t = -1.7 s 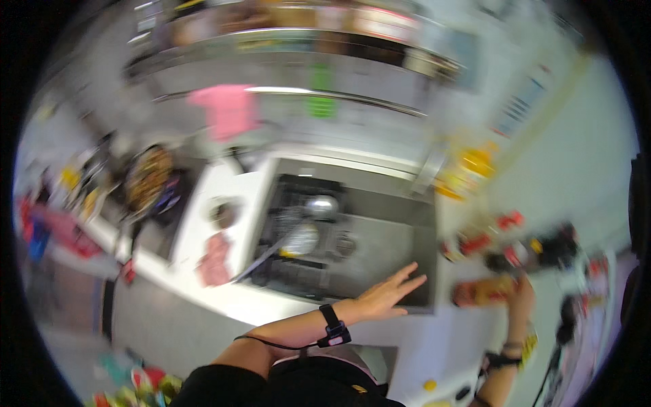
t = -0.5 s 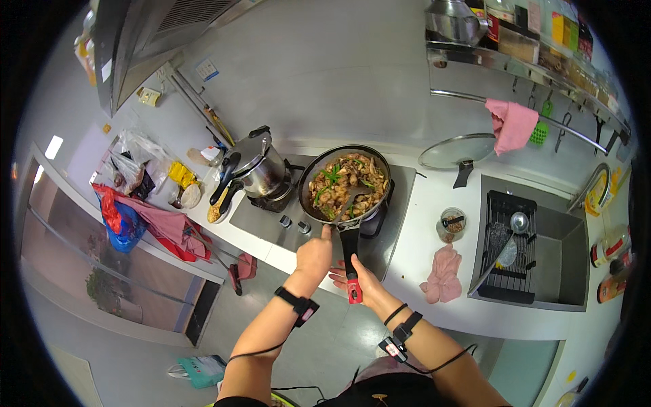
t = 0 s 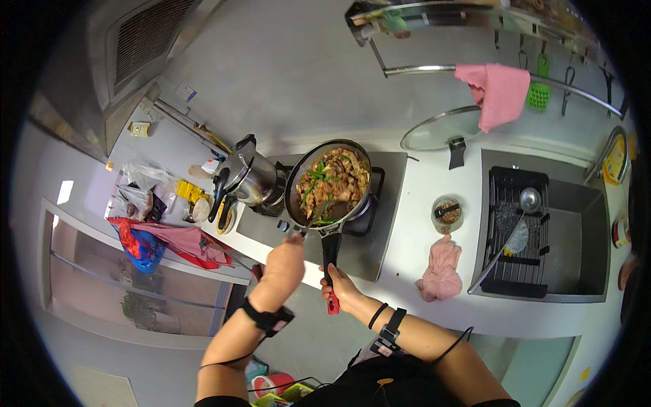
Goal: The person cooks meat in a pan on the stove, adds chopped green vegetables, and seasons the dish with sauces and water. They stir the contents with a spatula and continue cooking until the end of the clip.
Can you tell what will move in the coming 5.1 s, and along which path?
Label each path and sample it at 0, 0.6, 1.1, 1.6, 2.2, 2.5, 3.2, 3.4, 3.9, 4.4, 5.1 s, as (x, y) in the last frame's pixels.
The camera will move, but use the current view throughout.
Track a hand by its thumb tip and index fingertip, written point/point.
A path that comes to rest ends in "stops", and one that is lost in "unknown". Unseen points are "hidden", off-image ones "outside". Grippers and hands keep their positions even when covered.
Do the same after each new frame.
metal spatula with wooden handle: (310, 224) (309, 179) (280, 222) (274, 190) (299, 193) (299, 168) (296, 206) (295, 194) (293, 199) (286, 220) (283, 204)
left hand: (292, 253)/(292, 240) (291, 209)/(291, 199) (252, 250)/(257, 233) (255, 211)/(252, 211) (277, 217)/(280, 210) (281, 186)/(287, 172) (274, 233)/(278, 220) (272, 213)/(277, 199) (272, 217)/(279, 206) (273, 243)/(272, 238) (267, 218)/(269, 208)

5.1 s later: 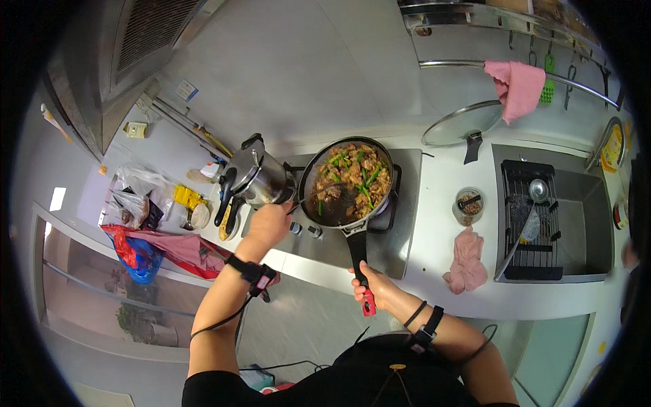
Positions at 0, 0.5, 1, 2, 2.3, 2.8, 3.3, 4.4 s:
metal spatula with wooden handle: (304, 201) (304, 158) (311, 135) (345, 216) (316, 206) (319, 214) hidden hidden
left hand: (286, 218)/(287, 207) (283, 164)/(280, 158) (281, 132)/(294, 124) (326, 243)/(323, 227) (289, 234)/(291, 224) (325, 244)/(316, 226) (405, 277)/(406, 251) outside
right hand: (363, 261)/(351, 273) (365, 262)/(353, 275) (363, 262)/(351, 274) (361, 262)/(351, 273) (357, 264)/(348, 276) (348, 252)/(342, 272) (534, 299)/(526, 293) outside

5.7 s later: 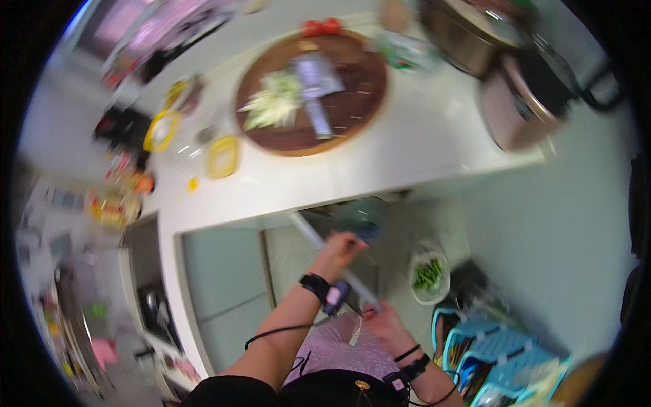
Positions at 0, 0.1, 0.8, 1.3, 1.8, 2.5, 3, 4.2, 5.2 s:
blue-green ceramic bowl: (360, 219) (371, 239) (140, 296) (130, 272) (138, 267) (153, 252) (160, 265) (139, 270) outside
pale green cabinet door: (336, 267) (354, 250) hidden hidden hidden hidden hidden hidden hidden
steel faucet lever: hidden hidden (100, 258) (126, 229) (134, 227) (141, 222) (140, 224) (129, 223) hidden
left hand: (352, 237)/(354, 237) (354, 261)/(356, 247) (138, 310)/(144, 304) (129, 282)/(134, 279) (136, 275)/(142, 274) (153, 262)/(157, 256) (157, 270)/(166, 274) (141, 280)/(148, 281) outside
right hand: (382, 298)/(372, 306) (410, 277)/(400, 282) (127, 241)/(131, 242) (123, 231)/(127, 225) (128, 223)/(134, 224) (137, 218)/(140, 215) (136, 219)/(140, 215) (128, 222)/(132, 222) (156, 307)/(158, 309)

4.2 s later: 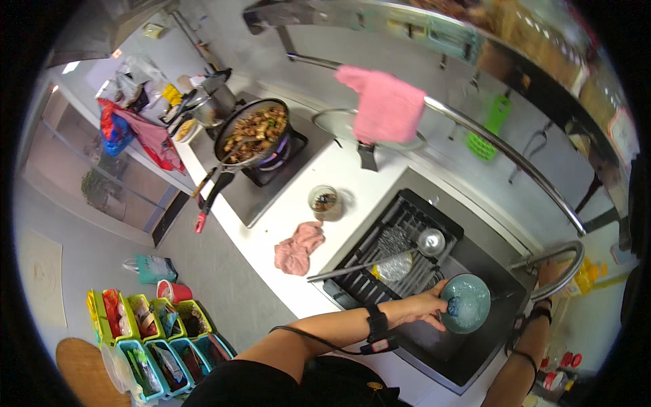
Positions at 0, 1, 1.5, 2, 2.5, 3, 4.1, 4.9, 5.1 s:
blue-green ceramic bowl: (464, 303) (194, 158) (207, 142) (229, 117) (267, 105) (260, 138) (215, 137) (217, 131) (226, 110)
left hand: (445, 310)/(449, 282) (173, 163)/(183, 151) (193, 142)/(199, 136) (216, 111)/(219, 110) (253, 97)/(256, 100) (245, 131)/(249, 129) (193, 131)/(206, 117) (201, 123)/(211, 110) (207, 111)/(214, 95)
right hand: (544, 255)/(539, 257) (404, 279)/(403, 273) (405, 301)/(407, 296) (399, 309)/(401, 305) (392, 339)/(393, 334) (406, 358)/(405, 354) (396, 341)/(396, 338) (384, 343)/(383, 341) (378, 331)/(377, 330)

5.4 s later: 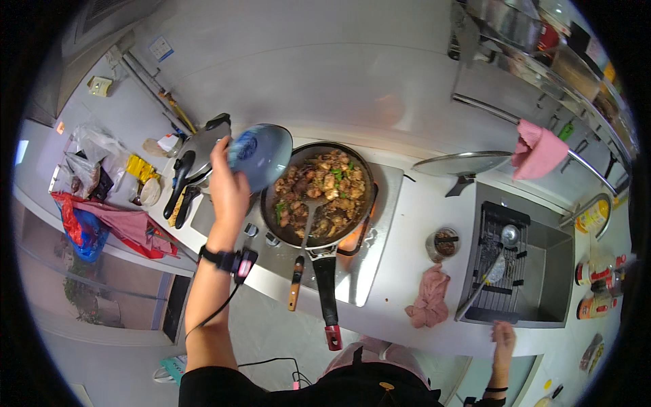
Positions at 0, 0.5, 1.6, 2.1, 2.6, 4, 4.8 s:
blue-green ceramic bowl: (259, 157) (417, 342) (398, 274) (398, 274) (398, 274) hidden hidden
crumpled pale pink dishcloth: (429, 298) (429, 298) (424, 295) (374, 304) (386, 303) hidden hidden
mesh door curtain panel: (92, 270) (92, 270) (92, 270) (92, 270) (92, 270) (92, 270) (65, 255)
mesh door curtain panel: (86, 305) (86, 305) (86, 305) (86, 305) (86, 305) (71, 293) (69, 288)
left hand: (234, 172)/(226, 137) (397, 357)/(388, 325) (411, 323)/(416, 308) (363, 336)/(367, 320) (235, 387)/(234, 379) (85, 282)/(81, 276) (72, 264)/(71, 258)
right hand: (498, 325)/(494, 324) (430, 349)/(424, 328) (422, 316)/(426, 298) (375, 305)/(375, 292) (380, 311)/(387, 303) (52, 281)/(48, 280) (57, 250)/(57, 250)

